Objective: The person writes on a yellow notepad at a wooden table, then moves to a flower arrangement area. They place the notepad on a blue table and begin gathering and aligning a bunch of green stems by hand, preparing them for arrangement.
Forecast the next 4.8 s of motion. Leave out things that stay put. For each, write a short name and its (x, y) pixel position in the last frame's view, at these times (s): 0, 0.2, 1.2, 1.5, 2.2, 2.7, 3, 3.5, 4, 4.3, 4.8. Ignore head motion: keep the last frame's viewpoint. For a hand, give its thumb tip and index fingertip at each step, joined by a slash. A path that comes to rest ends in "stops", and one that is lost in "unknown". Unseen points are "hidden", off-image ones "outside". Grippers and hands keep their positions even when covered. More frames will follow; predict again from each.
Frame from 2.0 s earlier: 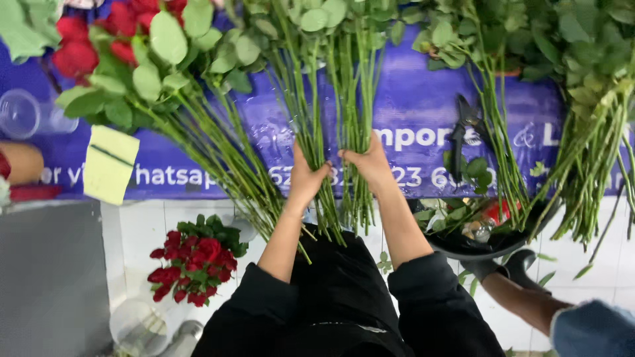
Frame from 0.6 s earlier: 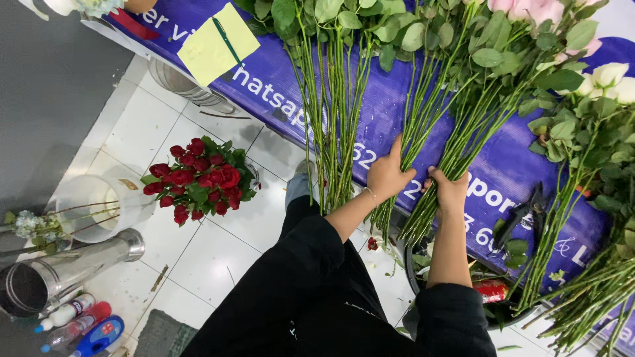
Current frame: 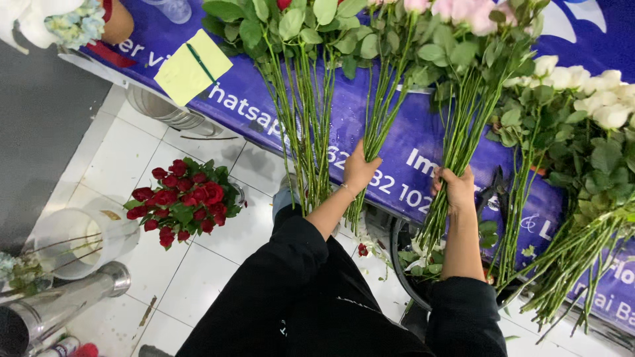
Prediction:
smaller bunch of pink roses: (385, 84) (390, 81) (391, 93) (393, 89) (393, 95) (397, 94) (397, 92) (391, 93) (389, 95) (390, 95) (392, 99)
larger bunch of pink roses: (473, 99) (477, 100) (464, 114) (463, 109) (460, 127) (455, 120) (454, 118) (450, 120) (447, 127) stops
left hand: (379, 162)/(373, 143) (377, 163)/(371, 145) (382, 165)/(373, 154) (381, 165)/(374, 155) (385, 162)/(377, 152) (386, 162)/(379, 154) (385, 164)/(378, 155) (371, 157)/(364, 149) (371, 155)/(364, 153) (382, 163)/(363, 148) (379, 191)/(373, 165)
right hand: (435, 171)/(447, 164) (436, 176)/(449, 169) (420, 178)/(431, 174) (421, 178)/(434, 174) (425, 178)/(438, 174) (420, 181)/(441, 175) (417, 181)/(444, 172) (407, 178)/(442, 171) (379, 158)/(384, 157) (382, 162)/(381, 156) (382, 161)/(388, 156)

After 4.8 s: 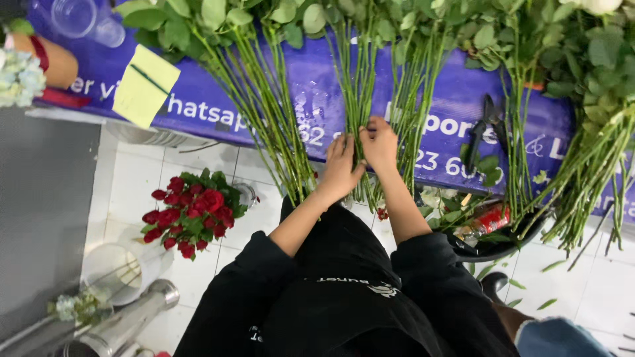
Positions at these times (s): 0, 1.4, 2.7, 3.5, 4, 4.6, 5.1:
bunch of long-stemmed red roses: (243, 60) (237, 69) (233, 67) stops
left hand: (363, 161)/(352, 135) (279, 158)/(259, 160) (268, 166)/(250, 165) (259, 164)/(259, 159) (253, 167)/(263, 162) (252, 164)/(253, 156) (266, 168)/(271, 167)
right hand: (361, 129)/(367, 121) (290, 160)/(297, 151) (280, 153)/(287, 154) (281, 158)/(289, 149) (247, 159)/(262, 150) (260, 161)/(273, 143) (243, 162)/(261, 144)

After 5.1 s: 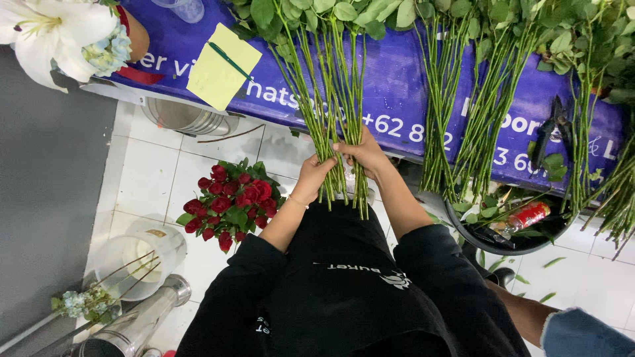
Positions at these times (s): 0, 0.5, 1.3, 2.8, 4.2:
left hand: (333, 158)/(334, 157) (323, 144)/(340, 155) (341, 155)/(337, 155) (335, 155)/(335, 152) (328, 151)/(328, 154)
right hand: (334, 148)/(347, 132) (348, 144)/(351, 130) (329, 146)/(348, 119) (338, 145)/(360, 122) (339, 146)/(362, 120)

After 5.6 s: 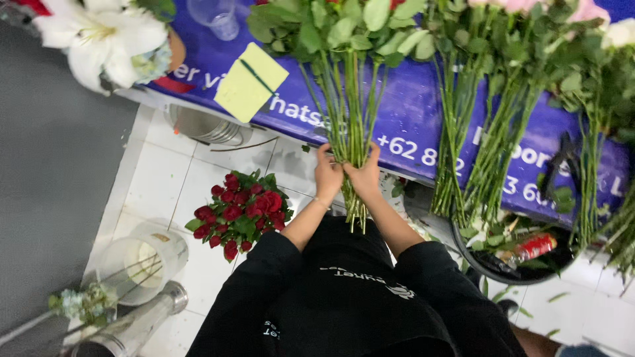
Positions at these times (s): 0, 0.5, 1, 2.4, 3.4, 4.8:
left hand: (337, 166)/(328, 144) (317, 155)/(305, 141) (392, 160)/(389, 133) (502, 168)/(479, 159) (507, 168)/(465, 152) (462, 167)/(457, 159)
right hand: (348, 161)/(371, 141) (393, 164)/(400, 154) (510, 194)/(514, 185) (498, 178)/(500, 169) (480, 181)/(489, 171) (506, 177)/(518, 159)

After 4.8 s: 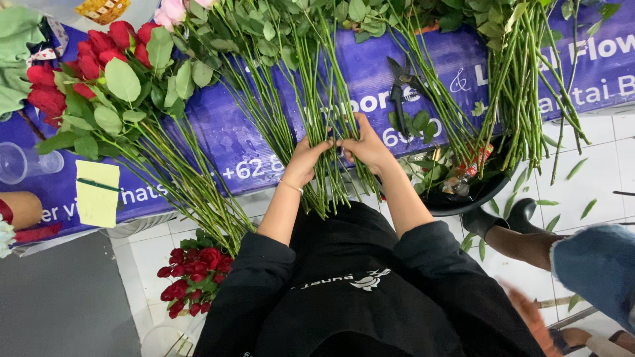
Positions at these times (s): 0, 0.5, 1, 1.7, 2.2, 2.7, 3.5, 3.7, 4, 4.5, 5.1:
right hand: (342, 144)/(347, 118) (335, 146)/(338, 128) (344, 144)/(343, 136) (334, 146)/(342, 136) (344, 148)/(347, 136) (344, 145)/(346, 133) (342, 148)/(348, 134) (340, 151)/(347, 131) (326, 155)/(333, 128) (335, 157)/(338, 124) (349, 150)/(347, 130)

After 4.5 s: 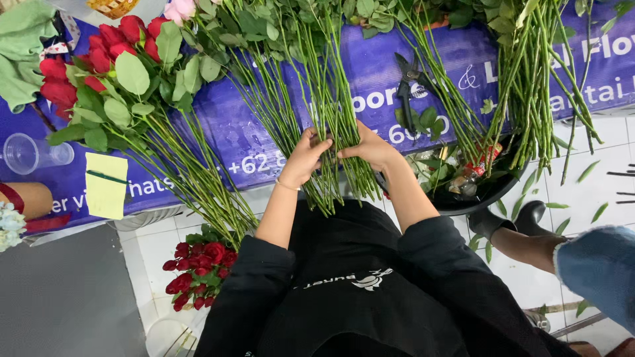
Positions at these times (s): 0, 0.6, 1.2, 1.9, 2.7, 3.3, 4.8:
left hand: (334, 140)/(322, 130) (321, 145)/(321, 131) (329, 145)/(327, 126) (326, 144)/(325, 133) (354, 129)/(340, 122) (302, 183)/(300, 188) (302, 173)/(290, 169)
right hand: (341, 154)/(345, 121) (355, 147)/(353, 127) (346, 149)/(352, 126) (342, 147)/(351, 122) (355, 148)/(359, 109) (333, 147)/(331, 126) (319, 157)/(319, 152)

